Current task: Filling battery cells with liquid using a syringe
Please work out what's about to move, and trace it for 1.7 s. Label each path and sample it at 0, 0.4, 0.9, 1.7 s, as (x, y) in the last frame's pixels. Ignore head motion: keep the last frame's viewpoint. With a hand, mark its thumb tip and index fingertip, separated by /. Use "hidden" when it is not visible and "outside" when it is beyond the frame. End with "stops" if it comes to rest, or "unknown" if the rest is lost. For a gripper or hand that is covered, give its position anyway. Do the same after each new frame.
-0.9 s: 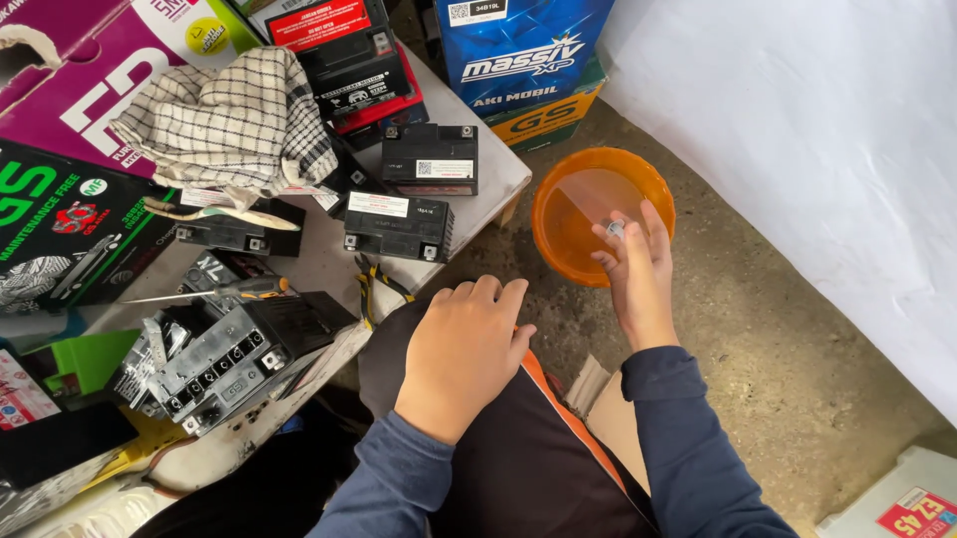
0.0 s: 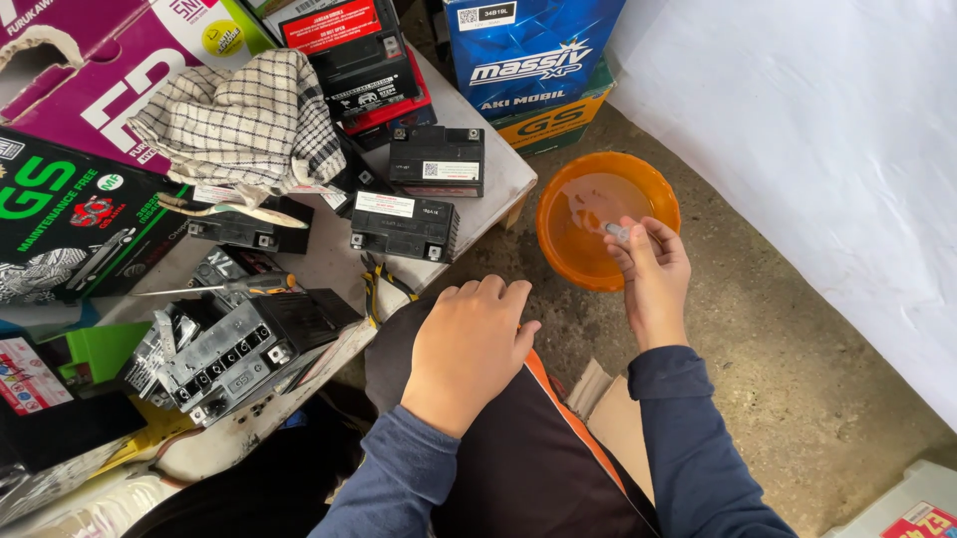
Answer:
small clear plastic syringe: (616, 232) (612, 233) (516, 239) (337, 340)
left hand: (531, 326)/(523, 291) (532, 327)/(524, 292) (468, 396)/(474, 371) (243, 472)/(250, 453)
right hand: (638, 226)/(644, 222) (629, 231)/(647, 223) (528, 279)/(609, 193) (342, 342)/(301, 287)

